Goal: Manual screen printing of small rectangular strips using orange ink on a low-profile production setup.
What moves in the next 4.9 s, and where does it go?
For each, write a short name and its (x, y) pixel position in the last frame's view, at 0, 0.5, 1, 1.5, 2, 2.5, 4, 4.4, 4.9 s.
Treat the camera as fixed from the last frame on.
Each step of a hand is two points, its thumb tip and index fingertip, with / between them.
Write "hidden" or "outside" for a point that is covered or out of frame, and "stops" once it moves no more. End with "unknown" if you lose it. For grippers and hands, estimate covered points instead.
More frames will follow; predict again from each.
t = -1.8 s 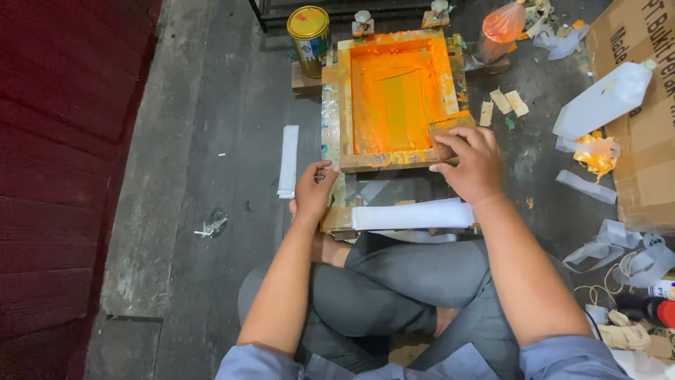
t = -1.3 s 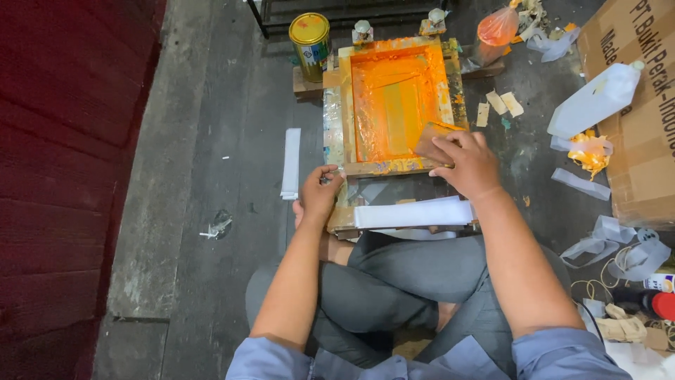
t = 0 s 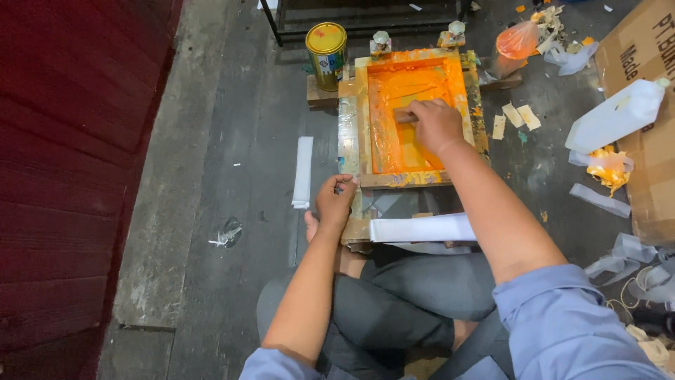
wooden squeegee: (416, 115) (422, 164) (413, 112) (421, 163) (416, 115) (423, 162) (413, 111) (417, 140) (414, 114)
right hand: (422, 120)/(412, 114) (424, 167)/(418, 163) (410, 119)/(402, 111) (422, 169)/(412, 159) (412, 120)/(402, 111) (426, 169)/(414, 163) (416, 123)/(398, 109) (420, 148)/(405, 142) (416, 127)/(403, 115)

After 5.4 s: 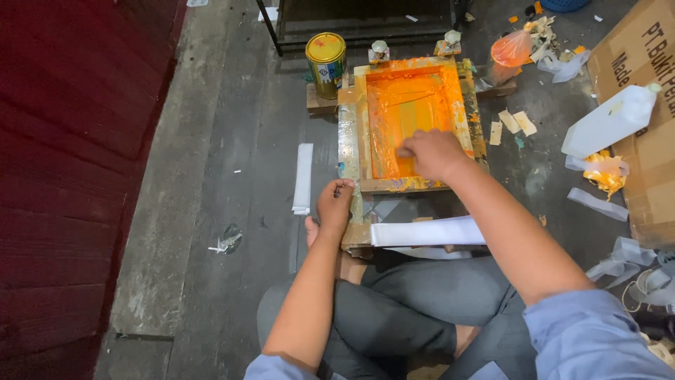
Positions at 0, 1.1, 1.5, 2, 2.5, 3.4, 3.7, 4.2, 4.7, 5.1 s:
wooden squeegee: (418, 151) (469, 159) (471, 161) (473, 157) (490, 117) (503, 62) (508, 59) (505, 58) (496, 87) (480, 145)
wooden screen frame with orange ink: (411, 123) (411, 123) (414, 125) (417, 121) (420, 102) (424, 73) (428, 71) (425, 71) (427, 86) (424, 118)
translucent white strip: hidden hidden hidden hidden (451, 153) (451, 153) (441, 134) (460, 162) (467, 205) (458, 191)
left hand: (351, 185)/(351, 184) (361, 192)/(358, 184) (367, 196)/(359, 188) (367, 192)/(361, 188) (363, 189)/(361, 189) (415, 194)/(418, 181) (420, 182)/(421, 177) (398, 204)/(403, 190) (366, 197)/(368, 193) (366, 193)/(363, 190)
right hand: (420, 158)/(407, 153) (471, 173)/(459, 159) (456, 192)/(455, 161) (456, 187)/(460, 162) (462, 149)/(478, 121) (485, 90)/(494, 54) (488, 88)/(496, 52) (483, 84)/(493, 48) (476, 114)/(487, 81) (465, 167)/(467, 154)

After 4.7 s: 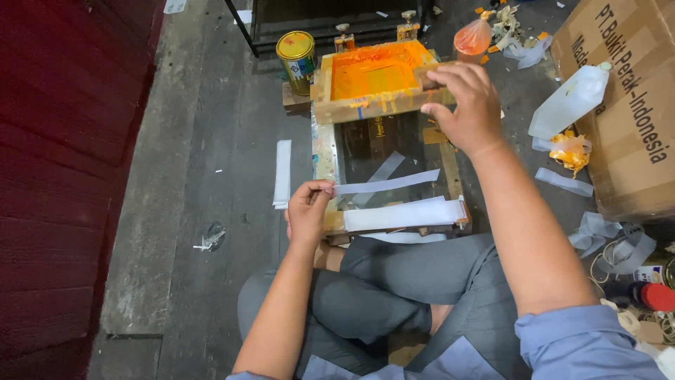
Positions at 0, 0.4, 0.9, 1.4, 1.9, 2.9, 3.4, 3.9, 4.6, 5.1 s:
wooden squeegee: (438, 77) (435, 135) (432, 149) stops
wooden screen frame with orange ink: (380, 80) (383, 112) stops
translucent white strip: (386, 185) (383, 174) (375, 143) (389, 148) (401, 149) (396, 151) (390, 155) (399, 154) (401, 146) (392, 154)
left hand: (328, 191)/(330, 187) (328, 187)/(326, 184) (329, 183)/(326, 178) (354, 192)/(349, 189) (350, 203)/(346, 196) (331, 188)/(330, 185) (328, 185)/(331, 186) (343, 191)/(329, 174) (348, 195)/(344, 188) (355, 196)/(350, 191)
right hand: (424, 104)/(430, 72) (423, 157)/(423, 144) (413, 176)/(413, 152) (372, 180)/(375, 184) (403, 154)/(404, 156) (424, 143)/(426, 134) (423, 142)/(425, 136) (421, 144)/(430, 127) (393, 163)/(397, 155) (362, 193)/(368, 181)

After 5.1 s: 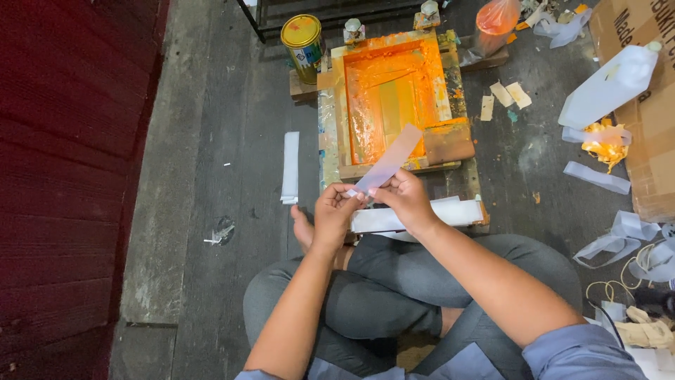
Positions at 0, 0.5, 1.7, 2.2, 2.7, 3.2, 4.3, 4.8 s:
translucent white strip: (388, 164) (402, 153) (317, 138) (283, 159) (287, 160) (281, 159) hidden hidden
left hand: (361, 195)/(357, 189) (362, 195)/(357, 188) (308, 191)/(305, 184) (285, 194)/(289, 186) (288, 192)/(290, 186) (282, 192)/(283, 187) (378, 229)/(370, 203) (378, 223)/(374, 204)
right hand: (368, 192)/(374, 180) (403, 158)/(411, 148) (332, 117)/(335, 113) (283, 139)/(281, 137) (282, 151)/(294, 135) (264, 146)/(280, 133) (429, 216)/(424, 195) (431, 217)/(427, 202)

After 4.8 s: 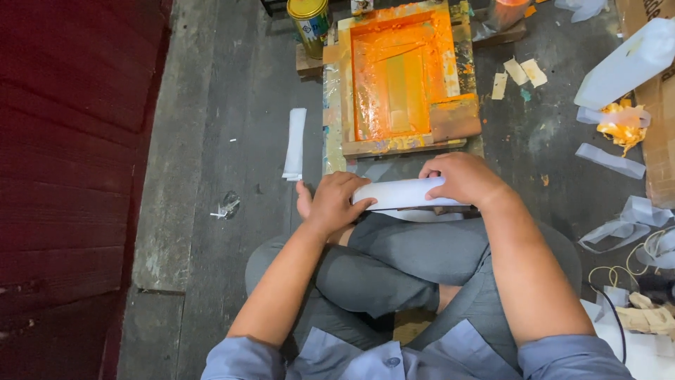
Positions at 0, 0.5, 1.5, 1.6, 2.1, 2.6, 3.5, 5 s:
translucent white strip: (409, 193) (406, 189) (377, 132) (381, 134) (410, 133) (416, 140) stops
left hand: (374, 201)/(370, 182) (366, 191)/(364, 182) (371, 173)/(366, 169) (374, 175)/(368, 170) (383, 184)/(376, 177) (381, 184)/(377, 178) (377, 186)/(374, 174) (381, 189)/(380, 175)
right hand: (429, 197)/(426, 181) (428, 189)/(433, 178) (379, 179)/(383, 167) (379, 177)/(383, 170) (415, 142)/(419, 141) (446, 122)/(450, 120) (449, 117)/(444, 100) (442, 126)/(456, 106)

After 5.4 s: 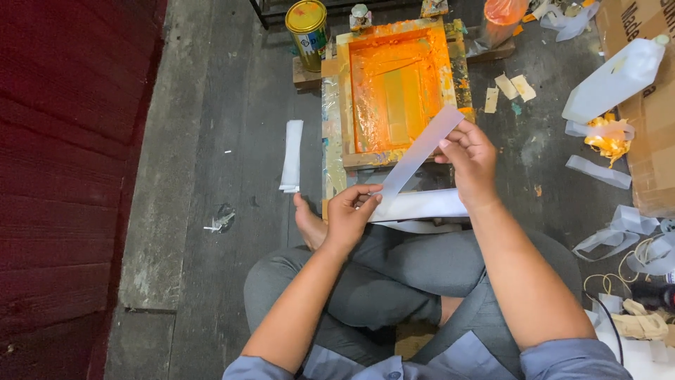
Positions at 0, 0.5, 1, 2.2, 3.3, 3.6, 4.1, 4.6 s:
wooden squeegee: (455, 128) (451, 129) (455, 117) (474, 36) (474, 36) (472, 36) (461, 58) (453, 95)
wooden screen frame with orange ink: (397, 93) (397, 95) (397, 90) (392, 50) (393, 49) (392, 49) (398, 61) (393, 79)
translucent white strip: (417, 156) (394, 160) (382, 181) (394, 120) (396, 118) (397, 117) (395, 134) (395, 134)
left hand: (381, 197)/(381, 188) (376, 194)/(375, 185) (372, 204)/(369, 193) (391, 172)/(382, 155) (412, 179)/(400, 156) (411, 180)/(402, 157) (372, 183)/(365, 158) (342, 172)/(333, 158)
right hand: (441, 141)/(447, 122) (430, 162)/(431, 134) (434, 152)/(436, 126) (440, 69)/(448, 46) (440, 70)/(448, 48) (438, 71)/(448, 48) (446, 97)/(454, 65) (440, 136)/(448, 102)

